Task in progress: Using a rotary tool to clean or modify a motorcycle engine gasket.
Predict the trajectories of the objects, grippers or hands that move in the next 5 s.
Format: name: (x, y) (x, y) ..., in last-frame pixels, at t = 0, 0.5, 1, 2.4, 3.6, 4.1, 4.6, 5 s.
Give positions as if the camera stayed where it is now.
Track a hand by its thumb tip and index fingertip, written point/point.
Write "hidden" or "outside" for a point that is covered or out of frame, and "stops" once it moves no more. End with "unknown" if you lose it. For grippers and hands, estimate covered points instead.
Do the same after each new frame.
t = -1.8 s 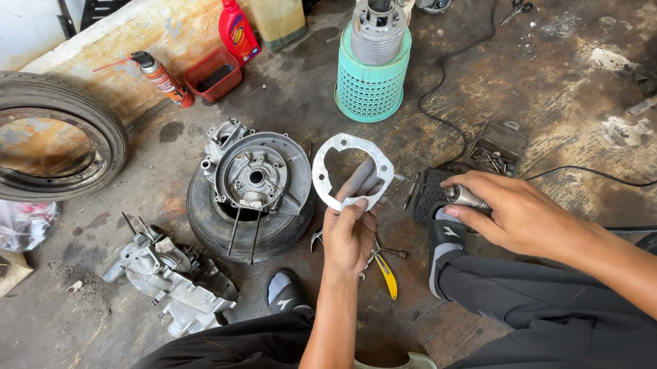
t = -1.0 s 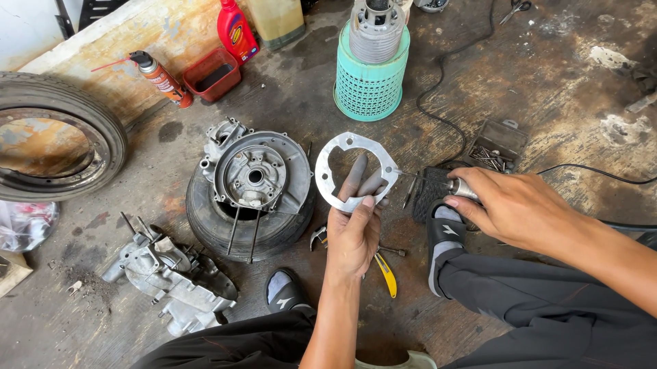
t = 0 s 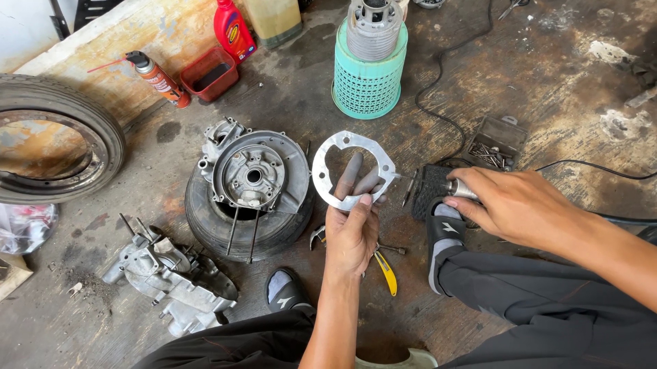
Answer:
left hand: (368, 198)/(358, 160) (369, 198)/(358, 160) (370, 198)/(352, 158) (370, 195)/(354, 158) (361, 189)/(360, 181) (365, 194)/(364, 195) (370, 196)/(349, 159) (370, 196)/(348, 160)
right hand: (455, 203)/(459, 175) (454, 203)/(458, 175) (448, 203)/(450, 175) (446, 209)/(448, 181) (453, 203)/(453, 174) (447, 208)/(448, 178) (448, 206)/(449, 175) (445, 210)/(447, 182)

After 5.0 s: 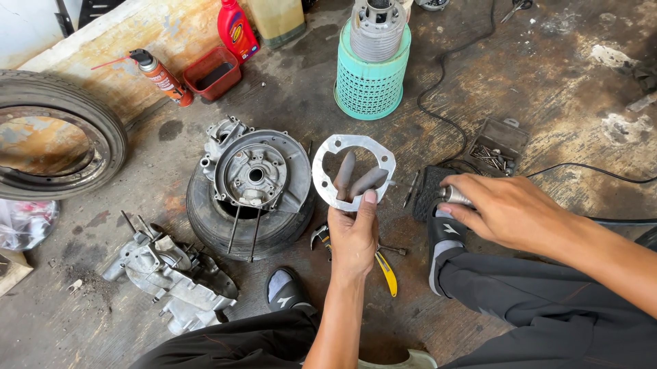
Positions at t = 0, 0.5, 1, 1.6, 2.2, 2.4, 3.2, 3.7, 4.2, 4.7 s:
left hand: (373, 196)/(351, 159) (374, 197)/(351, 159) (375, 196)/(351, 159) (374, 195)/(350, 158) (372, 194)/(348, 158) (364, 195)/(351, 160) (370, 195)/(352, 158) (371, 197)/(356, 161) (370, 196)/(360, 160) (371, 198)/(367, 164)

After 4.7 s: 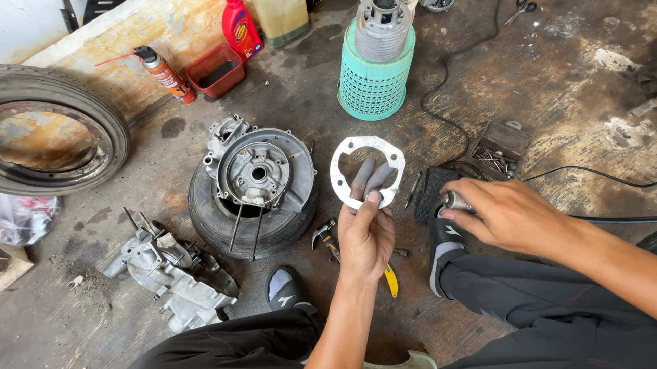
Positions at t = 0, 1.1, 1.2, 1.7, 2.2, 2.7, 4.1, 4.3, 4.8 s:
silver metal ring gasket: (366, 173) (360, 173) (360, 172) (361, 173) (362, 174) (361, 173) (402, 168) (411, 197) (423, 208)
silver rotary tool handpiece: (459, 202) (463, 196) (461, 205) (461, 200) (459, 207) (482, 179) (463, 174) (464, 174) (470, 181)
left hand: (374, 197)/(371, 164) (375, 196)/(364, 160) (375, 197)/(363, 159) (377, 197)/(363, 162) (377, 197)/(363, 162) (380, 199)/(359, 160) (422, 199)/(420, 194) (411, 199)/(413, 190) (409, 202)/(408, 199)
right hand: (448, 216)/(452, 189) (452, 211)/(456, 182) (450, 220)/(454, 194) (450, 214)/(455, 187) (450, 222)/(453, 196) (472, 191)/(473, 166) (444, 189)/(459, 203) (441, 189)/(452, 197) (447, 197)/(445, 193)

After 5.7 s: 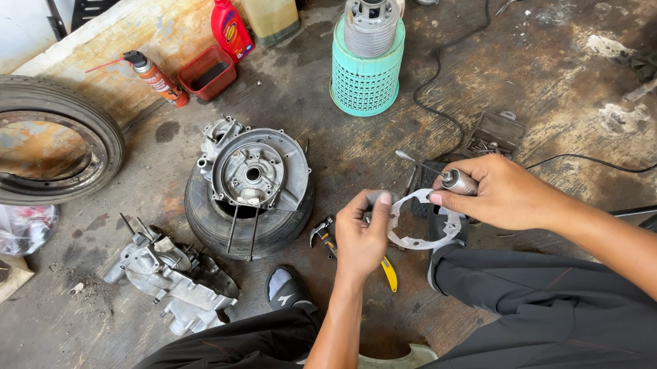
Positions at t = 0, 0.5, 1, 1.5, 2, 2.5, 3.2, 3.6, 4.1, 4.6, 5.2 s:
silver metal ring gasket: (423, 218) (406, 199) (386, 183) (384, 184) (380, 193) (379, 192) (378, 193) (380, 192) (377, 192) (376, 192) (360, 187)
silver rotary tool handpiece: (459, 182) (463, 167) (442, 182) (440, 180) (440, 181) (436, 182) (430, 188) (429, 192) (427, 191) (431, 189) (433, 189)
left hand: (387, 198)/(394, 203) (389, 195)/(391, 188) (366, 192)/(371, 170) (356, 193)/(366, 168) (358, 194)/(365, 172) (359, 194)/(366, 172) (362, 194)/(367, 173) (362, 194)/(369, 174) (363, 195)/(367, 174) (365, 194)/(365, 172) (360, 199)/(358, 169)
right hand: (441, 201)/(442, 202) (446, 181)/(445, 149) (436, 196)/(433, 167) (437, 195)/(428, 166) (435, 197)/(430, 165) (432, 197)/(427, 166) (425, 203)/(420, 173) (424, 206)/(420, 175) (424, 207)/(420, 175) (427, 203)/(422, 174) (430, 203)/(424, 173)

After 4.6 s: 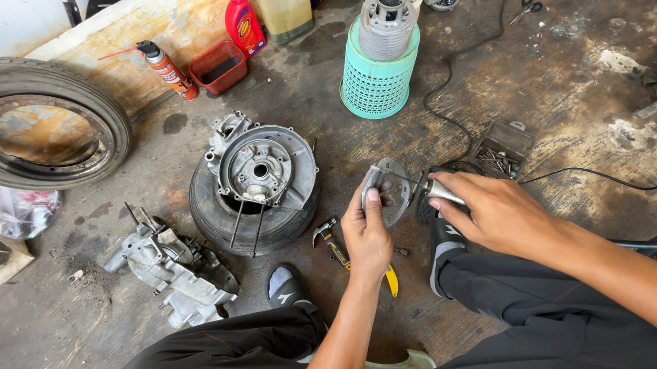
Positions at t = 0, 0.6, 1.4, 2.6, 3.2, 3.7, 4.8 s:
silver metal ring gasket: (387, 193) (372, 187) (373, 183) (374, 184) (385, 190) stops
silver rotary tool handpiece: (443, 192) (446, 192) (437, 208) (442, 196) (442, 191) (440, 194) (436, 201)
right hand: (439, 206)/(435, 176) (441, 206)/(437, 176) (435, 224)/(425, 196) (437, 210)/(433, 181) (437, 206)/(433, 177) (434, 207)/(430, 177) (430, 215)/(426, 185)

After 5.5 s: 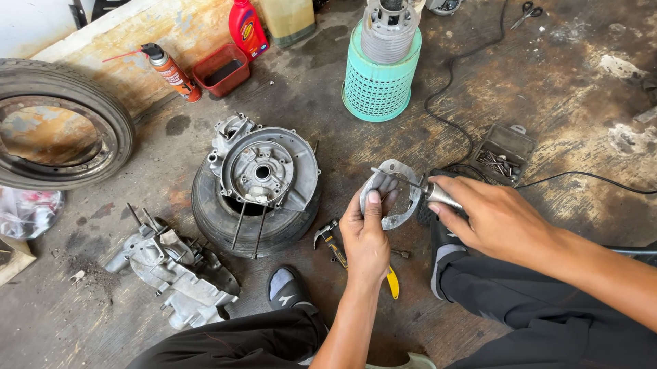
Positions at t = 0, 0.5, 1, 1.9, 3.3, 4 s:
silver rotary tool handpiece: (442, 196) (442, 199) (461, 181) (450, 194) (439, 202) (439, 201)
right hand: (439, 211)/(435, 181) (437, 213)/(432, 184) (455, 193)/(452, 163) (444, 209)/(455, 184) (432, 216)/(445, 197) (432, 214)/(444, 195)

